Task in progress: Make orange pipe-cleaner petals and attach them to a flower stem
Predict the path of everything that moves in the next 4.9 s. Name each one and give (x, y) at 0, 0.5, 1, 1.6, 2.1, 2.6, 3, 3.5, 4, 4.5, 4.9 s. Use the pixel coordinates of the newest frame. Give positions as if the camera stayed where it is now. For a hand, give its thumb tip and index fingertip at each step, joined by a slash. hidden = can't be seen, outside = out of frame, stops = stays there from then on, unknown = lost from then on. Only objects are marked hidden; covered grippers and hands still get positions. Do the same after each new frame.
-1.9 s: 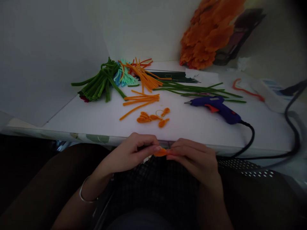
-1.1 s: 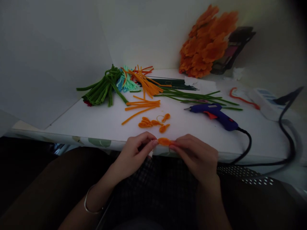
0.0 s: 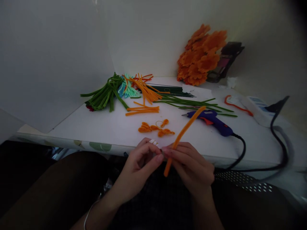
orange pipe cleaner for a petal: (181, 134) (168, 160) (168, 151) (174, 156) (179, 150) (165, 152) (165, 154) (162, 155) (171, 152) (163, 157) (169, 153)
left hand: (162, 153)/(163, 157) (155, 144)/(158, 164) (170, 159)/(164, 180) (169, 161)/(172, 181) (168, 156)/(167, 168) (161, 148)/(162, 150) (158, 147)/(160, 154) (161, 152)/(161, 158) (159, 155)/(166, 153) (160, 147)/(162, 154) (162, 155)/(167, 160)
right hand: (169, 158)/(164, 152) (175, 155)/(171, 150) (166, 152)/(165, 155) (173, 149)/(171, 152) (177, 151)/(175, 152) (167, 158)/(165, 152) (167, 159)/(164, 154) (168, 161)/(167, 160) (169, 154)/(170, 153) (166, 161)/(162, 156) (170, 159)/(170, 156)

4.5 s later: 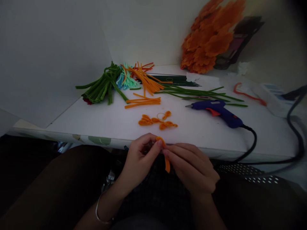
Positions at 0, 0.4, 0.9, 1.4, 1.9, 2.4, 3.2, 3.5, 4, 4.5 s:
orange pipe cleaner for a petal: (165, 152) (171, 147) (169, 155) (168, 161) (170, 157) (171, 155) (174, 160) (170, 154) (178, 168) (173, 151)
left hand: (162, 141)/(164, 148) (164, 149)/(169, 154) (166, 147)/(170, 156) (169, 151)/(167, 163) (171, 151)/(167, 161) (174, 157)/(171, 163) (173, 167)/(175, 154) (167, 154)/(170, 153) (178, 168)/(175, 168) (177, 156)/(172, 163)
right hand: (168, 156)/(163, 151) (173, 153)/(172, 150) (175, 154)/(169, 151) (173, 155)/(166, 146) (178, 141)/(177, 145) (178, 141)/(175, 146) (181, 142)/(182, 149) (181, 145)/(183, 150) (182, 162)/(180, 162) (175, 151)/(181, 147)

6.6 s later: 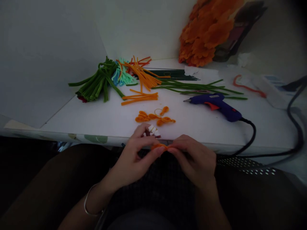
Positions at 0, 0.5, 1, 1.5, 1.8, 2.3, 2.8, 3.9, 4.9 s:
orange pipe cleaner for a petal: (160, 147) (162, 145) (159, 149) (159, 144) (161, 146) (162, 150) (161, 158) (171, 118) (167, 115)
orange pipe cleaner for a petal: hidden hidden hidden hidden hidden hidden hidden (140, 99) (160, 94)
straight orange pipe cleaner: hidden hidden hidden hidden hidden hidden hidden (139, 99) (150, 110)
left hand: (162, 147)/(163, 155) (160, 142)/(161, 155) (161, 149)/(164, 149) (152, 141)/(155, 143) (159, 145)/(159, 147) (161, 154)/(166, 141) (163, 163)/(166, 153) (126, 103)/(127, 105) (147, 107)/(145, 114)
right hand: (168, 148)/(169, 151) (168, 149)/(168, 143) (169, 148)/(166, 152) (172, 145)/(169, 148) (170, 146)/(169, 153) (171, 148)/(171, 158) (168, 160)/(172, 169) (178, 121)/(177, 120) (162, 115)/(156, 98)

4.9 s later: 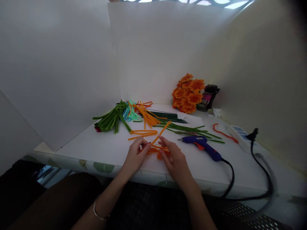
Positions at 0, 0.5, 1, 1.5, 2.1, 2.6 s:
orange pipe cleaner for a petal: (161, 134) (152, 141) (156, 151) (167, 154) (172, 162) (172, 165)
straight orange pipe cleaner: (156, 147) (166, 148) stops
left hand: (151, 142)/(149, 147) (162, 151)/(159, 157) (152, 143)/(157, 151) (166, 161)/(163, 177) (167, 169)/(167, 180) (168, 172)/(170, 183)
right hand: (161, 149)/(158, 136) (163, 156)/(157, 146) (166, 163)/(161, 157) (172, 158)/(169, 163) (169, 162)/(168, 169) (169, 164)/(164, 165)

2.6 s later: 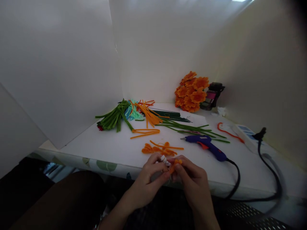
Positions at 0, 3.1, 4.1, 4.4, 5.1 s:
orange flower with green stem: (192, 107) hidden (208, 112) (203, 107) (168, 93)
right hand: (172, 164)/(168, 165) (199, 85)/(200, 86) unknown

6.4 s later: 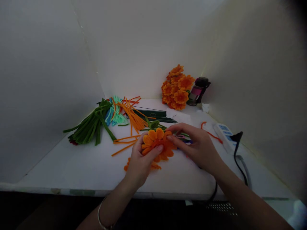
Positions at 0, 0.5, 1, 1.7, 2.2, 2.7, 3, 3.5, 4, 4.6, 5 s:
orange flower with green stem: (159, 145) (160, 145) (159, 142) (163, 145) (164, 145) (164, 146) (164, 146) (166, 149) (165, 151) (162, 152) (161, 150)
left hand: (163, 145)/(156, 135) (165, 144)/(156, 136) (163, 140)/(156, 136) (166, 145)/(159, 134) (169, 143)/(161, 134) (168, 146)/(162, 136) (168, 147)/(162, 137) (167, 153)/(173, 141) (162, 153)/(168, 138) (161, 153)/(169, 138) (167, 152)/(166, 139)
right hand: (169, 136)/(167, 132) (171, 137)/(173, 142) (172, 134)/(170, 131) (168, 136)/(166, 133) (168, 135)/(168, 135) (169, 135)/(170, 137) (169, 135)/(171, 137) (173, 154)/(170, 151) (173, 155)/(171, 154) (171, 149)/(168, 151) (169, 149)/(167, 145)

